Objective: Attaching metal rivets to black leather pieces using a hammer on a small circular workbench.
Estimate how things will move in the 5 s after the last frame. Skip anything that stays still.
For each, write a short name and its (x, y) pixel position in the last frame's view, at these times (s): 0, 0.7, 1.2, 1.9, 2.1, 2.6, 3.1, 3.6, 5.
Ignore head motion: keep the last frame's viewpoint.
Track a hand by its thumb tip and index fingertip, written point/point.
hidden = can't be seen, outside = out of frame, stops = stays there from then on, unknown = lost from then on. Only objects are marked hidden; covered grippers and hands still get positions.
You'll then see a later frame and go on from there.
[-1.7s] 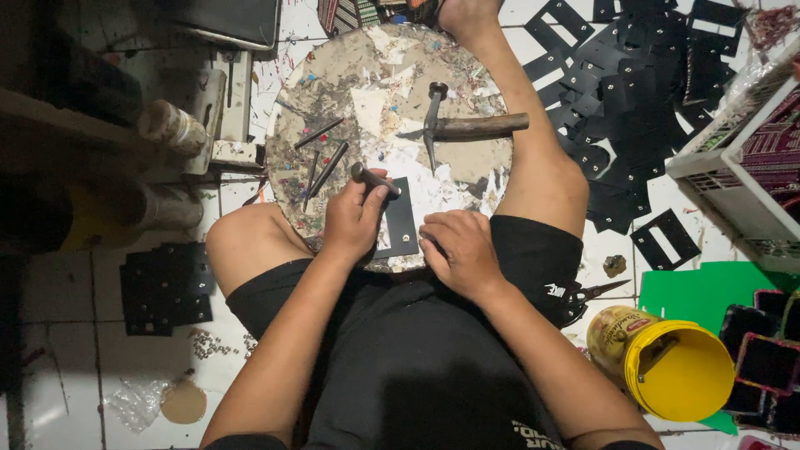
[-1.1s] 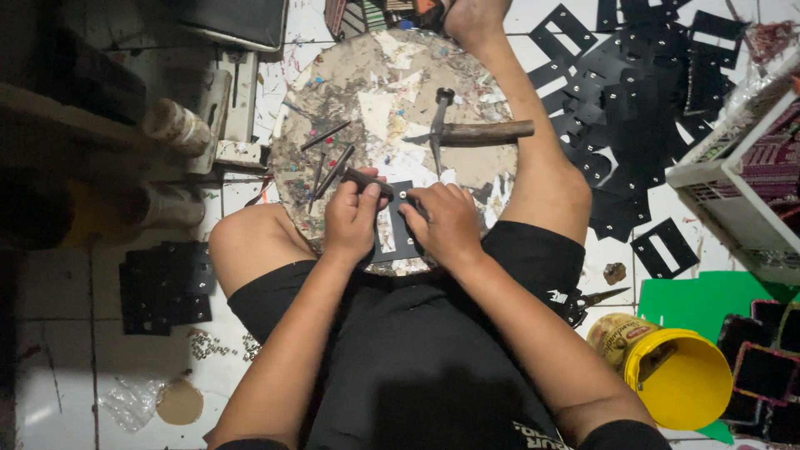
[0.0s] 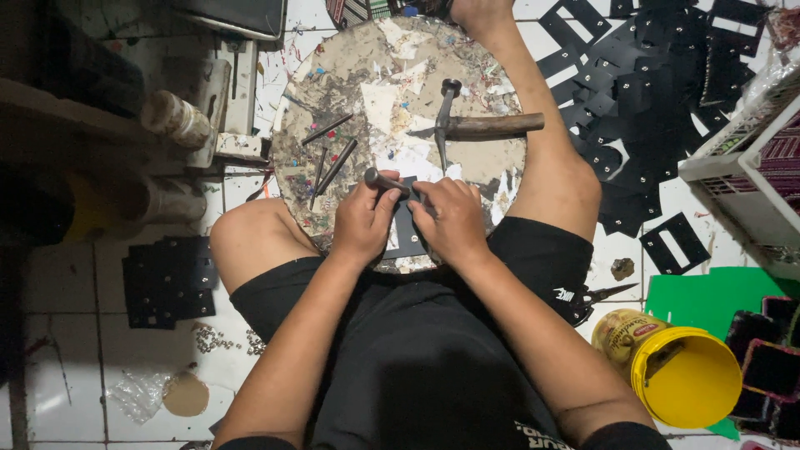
hammer with wooden handle: (479, 126) (479, 126) (469, 127) (448, 185) (491, 180) (447, 185) (446, 194) (464, 133) (466, 144)
thick metal rivet setter: (386, 184) (390, 183) (405, 186) (410, 182) (415, 183) (413, 186) (409, 191) (384, 190) (378, 218)
black slotted leather piece: (405, 228) (407, 227) (402, 224) (409, 225) (409, 224) (410, 225) (412, 226) (404, 226) (446, 251)
left hand: (394, 190)/(396, 175) (404, 192)/(401, 181) (406, 195)/(403, 187) (405, 197)/(406, 188) (405, 202)/(408, 187) (411, 199)/(409, 191) (411, 199)/(405, 192) (396, 198)/(397, 187) (426, 228)/(394, 238)
right hand: (412, 204)/(415, 187) (416, 206)/(417, 188) (482, 140)/(498, 114) (448, 219)/(479, 216) (468, 219)/(489, 210) (445, 222)/(478, 220) (448, 229)/(478, 220) (469, 160)/(488, 149) (459, 226)/(459, 227)

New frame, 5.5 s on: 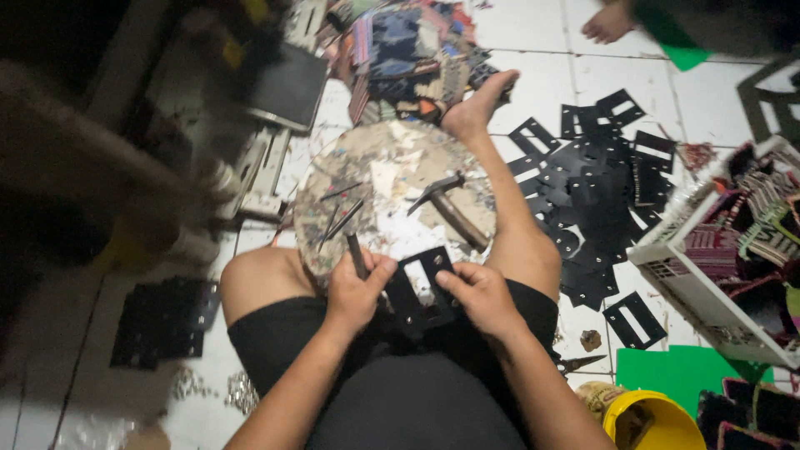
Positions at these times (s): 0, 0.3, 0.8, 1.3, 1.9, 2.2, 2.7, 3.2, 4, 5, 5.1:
thick metal rivet setter: (358, 255) (345, 262) (348, 268) (342, 278) (336, 286) (343, 287) (341, 289) (295, 270) (291, 268) (310, 265) (320, 275)
black slotted leather piece: (421, 286) (415, 282) (404, 275) (391, 293) (397, 296) (402, 299) (398, 297) (371, 285) (372, 280) (383, 290) (384, 295)
left hand: (391, 261)/(369, 269) (378, 269)/(357, 273) (388, 277)/(367, 275) (385, 288)/(361, 290) (386, 302)/(355, 303) (399, 306)/(365, 307) (391, 301)/(360, 304) (350, 272)/(322, 284) (347, 265)/(319, 279) (363, 265)/(332, 268) (375, 278)/(349, 278)
right hand: (439, 277)/(437, 280) (442, 264)/(439, 253) (413, 270)/(408, 258) (403, 287)/(394, 275) (403, 304)/(397, 290) (402, 305)/(401, 293) (401, 300)/(395, 296) (384, 312)/(389, 284) (395, 297)/(391, 292) (402, 307)/(401, 311) (396, 311)/(395, 307)

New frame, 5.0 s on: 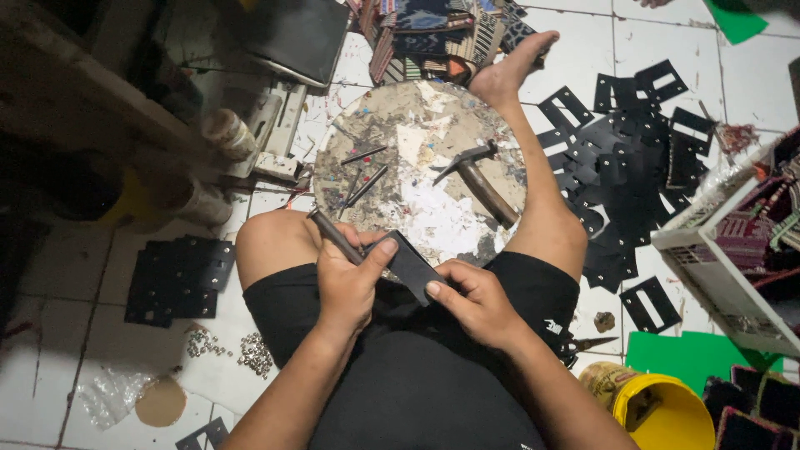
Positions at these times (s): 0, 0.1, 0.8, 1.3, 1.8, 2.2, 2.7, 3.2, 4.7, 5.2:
thick metal rivet setter: (335, 236) (344, 247) (373, 262) (383, 258) (388, 263) (379, 257) (379, 257) (380, 262) hidden hidden
black slotted leather piece: (410, 266) (412, 271) (431, 266) (433, 259) (435, 259) (432, 251) (428, 253) (433, 261) (405, 249) (432, 248)
left hand: (391, 240)/(358, 241) (402, 253)/(374, 252) (418, 268)/(393, 272) (426, 271)/(397, 278) (426, 271)/(399, 283) (419, 265)/(397, 280) (435, 272)/(400, 275) (418, 252)/(400, 274) unknown
right hand: (430, 285)/(427, 289) (423, 289)/(422, 284) (433, 267)/(439, 267) (429, 285)/(434, 260) (435, 282)/(440, 264) (435, 277)/(439, 257) (434, 267)/(428, 255) (451, 254)/(444, 252) (425, 256)/(418, 247) outside/(560, 34)

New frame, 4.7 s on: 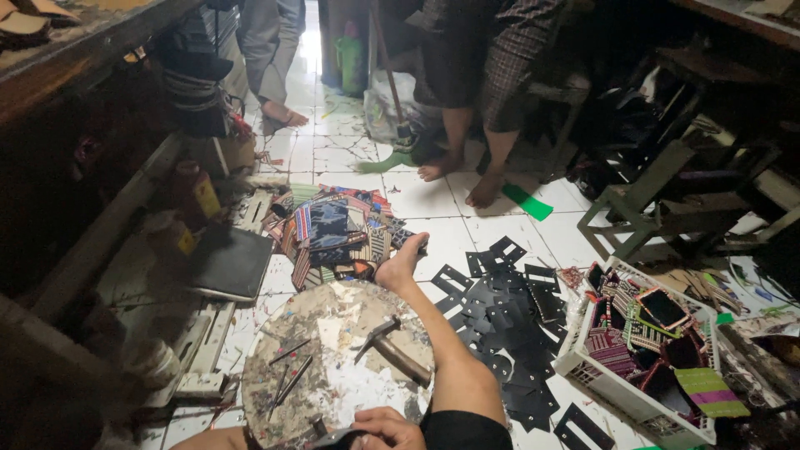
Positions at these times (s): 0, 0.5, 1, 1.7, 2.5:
black slotted leather piece: (340, 441) (364, 430) (348, 420) (339, 444) outside
right hand: (356, 439)/(349, 431) (424, 220)/(415, 247) (423, 232)/(404, 245) outside (371, 435)/(373, 438)

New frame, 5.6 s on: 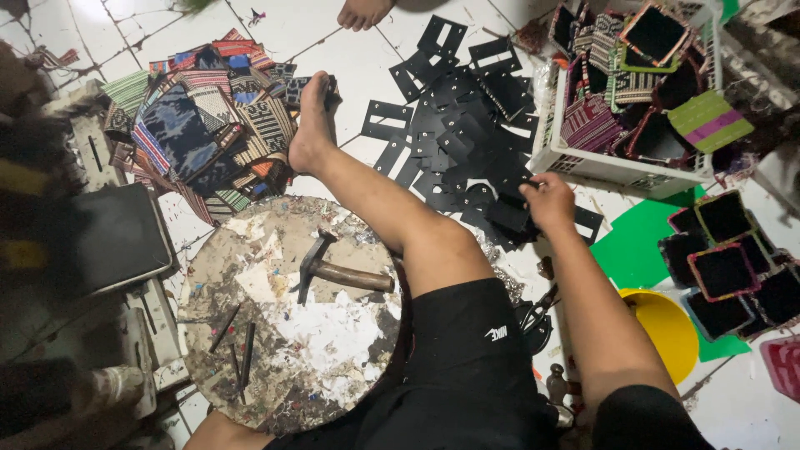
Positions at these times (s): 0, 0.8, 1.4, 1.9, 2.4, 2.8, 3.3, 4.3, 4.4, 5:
hammer with wooden handle: (338, 274) (338, 274) (323, 261) (312, 254) (316, 255) (314, 258) (315, 257) (311, 256) stops
thick metal rivet setter: hidden (266, 429) (278, 391) (293, 382) (298, 378) (301, 371) (302, 366) (286, 386) (282, 394) (251, 389)
black slotted leather piece: (519, 190) (335, 371) (291, 353) stops
left hand: (190, 445)/(215, 444) (283, 419)/(282, 424) (281, 395)/(281, 393) (299, 393)/(290, 391) (304, 388)/(290, 376) (305, 382)/(294, 369) (306, 378)/(296, 364) (292, 395)/(282, 387) (288, 397)/(280, 391) (258, 388)/(243, 385)
right hand: (526, 189)/(534, 182) (312, 366)/(294, 350) (346, 270)/(328, 252) (330, 264)/(331, 233) stops

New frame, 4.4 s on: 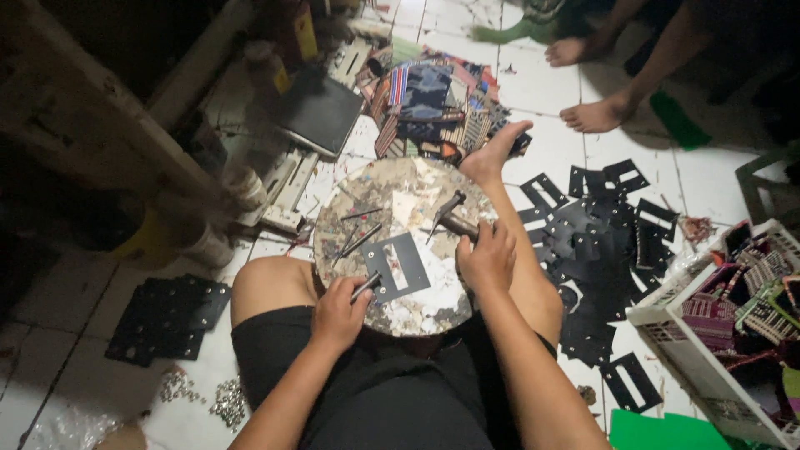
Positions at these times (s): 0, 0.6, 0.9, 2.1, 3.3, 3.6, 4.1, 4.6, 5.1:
thick metal rivet setter: (365, 286) (352, 263) (356, 261) (353, 266) (347, 274) (347, 274) (347, 274) (344, 265) (347, 241)
left hand: (369, 291)/(365, 283) (360, 266)/(351, 256) (361, 268)/(350, 250) (356, 277)/(341, 258) (292, 292)/(287, 270) (288, 275)/(263, 262) (329, 285)/(319, 258) (349, 274)/(338, 267) (348, 250)/(340, 239)
right hand: (465, 240)/(483, 225) (464, 237)/(481, 222) (464, 237)/(481, 222) (468, 239)/(483, 225) (508, 258)/(545, 250) (506, 256)/(539, 249) (499, 259)/(523, 245) (496, 253)/(528, 252) (495, 253)/(527, 254)

